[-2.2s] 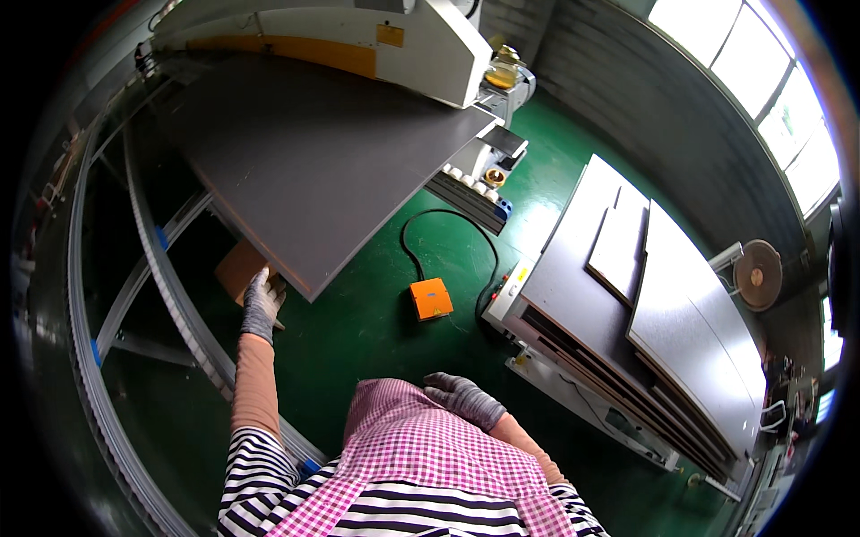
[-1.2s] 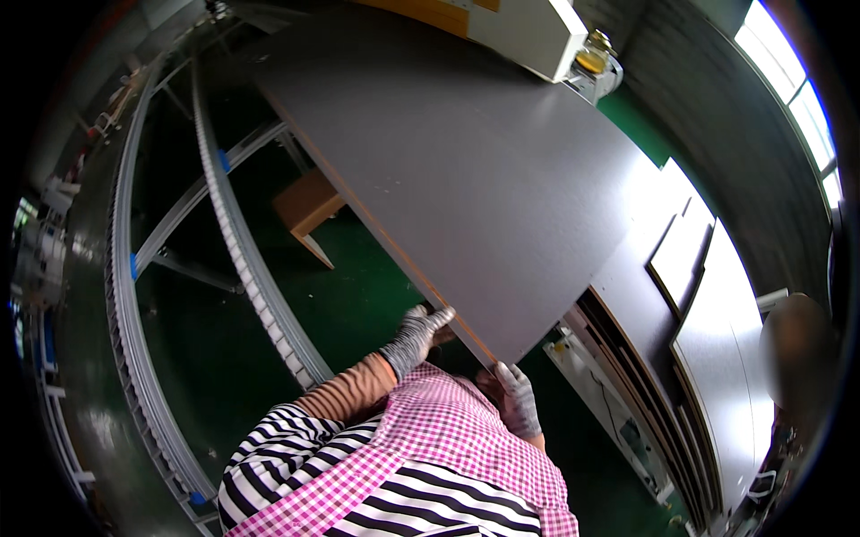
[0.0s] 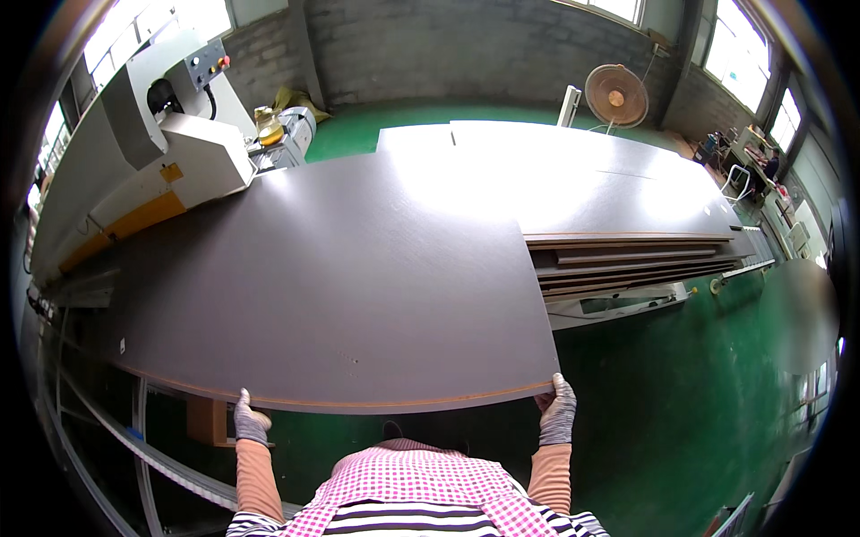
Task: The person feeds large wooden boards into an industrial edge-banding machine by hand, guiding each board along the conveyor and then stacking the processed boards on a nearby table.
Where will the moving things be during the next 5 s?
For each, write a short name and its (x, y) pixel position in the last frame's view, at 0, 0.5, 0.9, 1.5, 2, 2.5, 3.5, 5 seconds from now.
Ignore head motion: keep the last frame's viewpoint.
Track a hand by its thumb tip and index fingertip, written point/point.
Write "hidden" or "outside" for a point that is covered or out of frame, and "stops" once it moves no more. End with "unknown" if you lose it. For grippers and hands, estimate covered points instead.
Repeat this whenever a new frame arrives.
wide dark grey board: (329, 275) (338, 289) (344, 296) (375, 280) (416, 265) (479, 264) (556, 212) (605, 193)
left hand: (240, 386)/(251, 390) (319, 394)/(329, 389) (352, 393)/(365, 391) (315, 396)/(323, 396) (190, 365)/(178, 360) (202, 359)/(208, 379) (369, 269)/(365, 279) (414, 245)/(396, 256)
right hand: (558, 375)/(554, 378) (539, 380)/(515, 368) (479, 373)/(460, 369) (554, 363)/(529, 356) (529, 370)/(511, 367) (596, 349)/(581, 350) (655, 264)/(650, 284) (554, 382)/(545, 386)

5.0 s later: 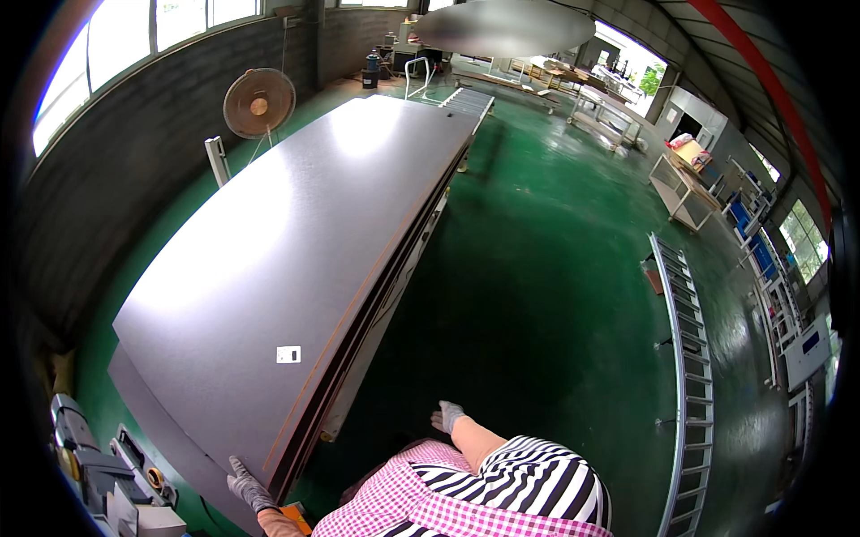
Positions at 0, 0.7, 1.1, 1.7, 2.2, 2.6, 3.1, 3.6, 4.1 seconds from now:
left hand: (231, 456)/(233, 471) (234, 459)/(236, 468) (234, 463)/(238, 471) (240, 457)/(243, 472) (279, 536)/(277, 536) (222, 535)/(220, 535) (211, 531)/(208, 531) outside outside
right hand: (439, 399)/(436, 405) (431, 407)/(432, 413) (412, 394)/(412, 398) (409, 390)/(412, 394) (400, 395)/(403, 402) (365, 458)/(368, 463) (402, 452)/(402, 458) (397, 456)/(399, 462) (379, 503)/(384, 505)

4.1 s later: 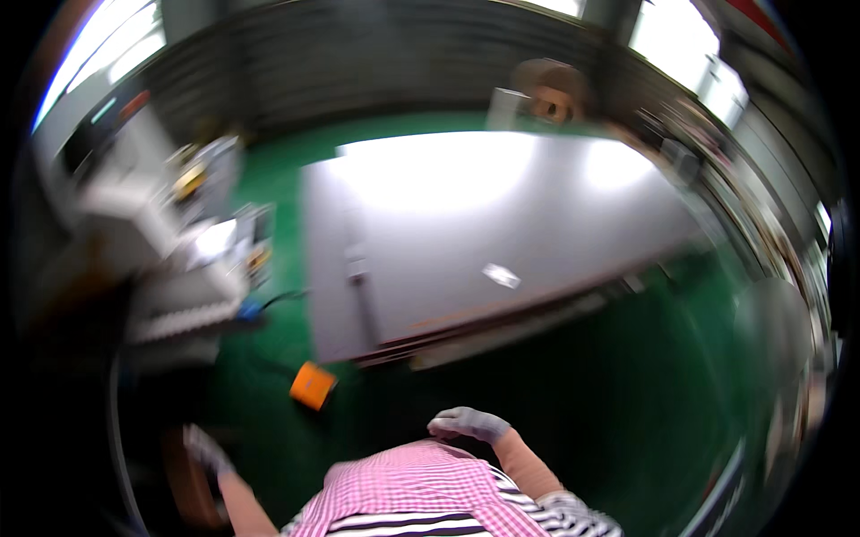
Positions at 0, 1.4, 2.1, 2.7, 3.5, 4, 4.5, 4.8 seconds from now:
long narrow dark grey board: hidden (104, 344) (146, 313) (187, 293) (160, 308) (167, 279) (289, 253) (299, 230)
left hand: (192, 419)/(186, 413) (153, 455)/(142, 453) (143, 364)/(131, 358) (188, 347)/(176, 340) (139, 350)/(131, 354) (114, 350)/(109, 349) (116, 345)/(112, 345) (125, 338)/(122, 348)
right hand: (434, 423)/(431, 430) (290, 372)/(292, 375) (312, 346)/(320, 350) (348, 339)/(336, 335) (323, 323)/(330, 333) (303, 332)/(307, 333) (309, 313)/(308, 318) (353, 300)/(351, 302)

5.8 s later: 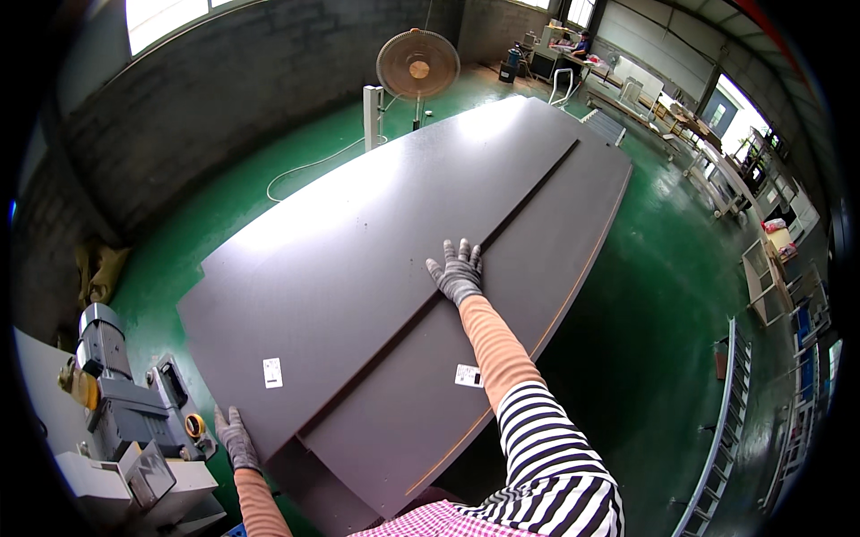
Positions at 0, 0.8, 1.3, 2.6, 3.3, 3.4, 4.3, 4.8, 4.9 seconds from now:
long narrow dark grey board: (390, 242) (402, 194) (451, 187) (352, 248) stops
left hand: (231, 409)/(218, 404) (232, 335)/(222, 336) (250, 322)/(231, 318) unknown
right hand: (430, 261)/(451, 241) (431, 214)/(451, 199) unknown

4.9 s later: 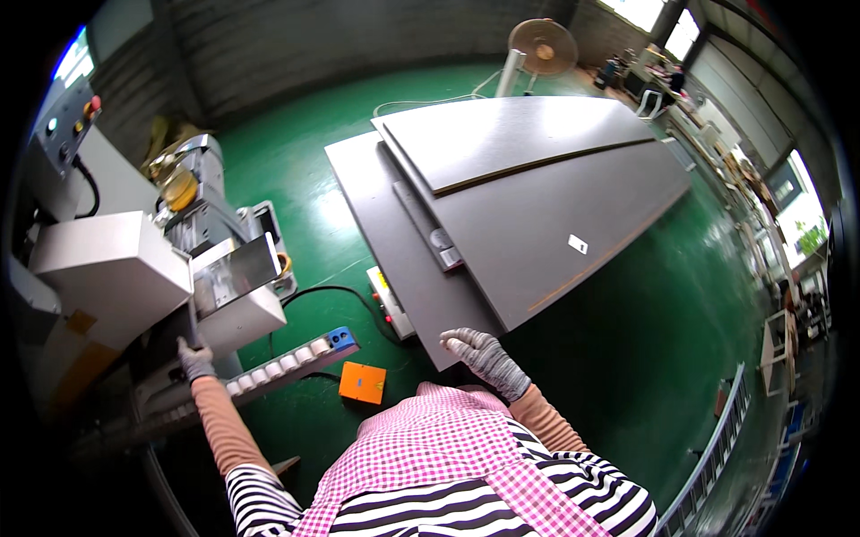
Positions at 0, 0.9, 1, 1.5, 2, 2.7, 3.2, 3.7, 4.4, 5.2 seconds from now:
small notched dark grey board: (164, 338) (393, 292) (421, 300) (449, 297) (451, 291) stops
left hand: (183, 333)/(187, 329) (391, 367)/(380, 358) (406, 365)/(399, 356) (438, 348)/(435, 341) (463, 324)/(448, 332) (407, 374)/(413, 372) (300, 480)/(301, 474) (297, 484)/(297, 476) (296, 491)/(296, 484) (256, 495)/(251, 504)
right hand: (452, 344)/(444, 339) (469, 331)/(446, 345) (463, 343)/(447, 354) (481, 344)/(474, 344) (504, 342)/(498, 347) (462, 333)/(455, 339) (449, 319)/(439, 327) (442, 313)/(435, 318) (438, 316)/(431, 323) (438, 325)/(428, 332)

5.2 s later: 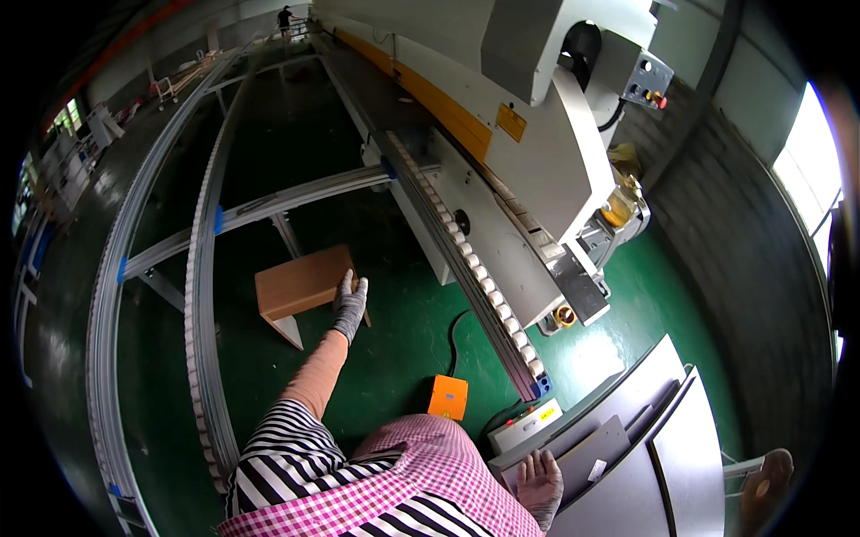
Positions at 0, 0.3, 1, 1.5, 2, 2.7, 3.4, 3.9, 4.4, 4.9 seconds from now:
long narrow dark grey board: (370, 81) (370, 81) (370, 81) (370, 81) (447, 150) (536, 217) (565, 247) (626, 334) (569, 293) (577, 282)
left hand: (363, 279)/(349, 270) (383, 262)/(372, 247) (434, 243)/(426, 220) (455, 257)/(446, 230) (473, 272)/(468, 243) (491, 330)/(496, 306) (501, 353)/(508, 325) (480, 293)/(481, 265) (495, 295)/(492, 265) (484, 262)/(475, 238)
right hand: (556, 463)/(547, 455) (545, 464)/(535, 454) (549, 484)/(543, 473) (548, 477)/(542, 469) (554, 471)/(551, 462) (543, 462)/(539, 454) (558, 464)/(535, 449) (579, 472)/(560, 450) (586, 483)/(569, 458) (585, 472)/(573, 453)

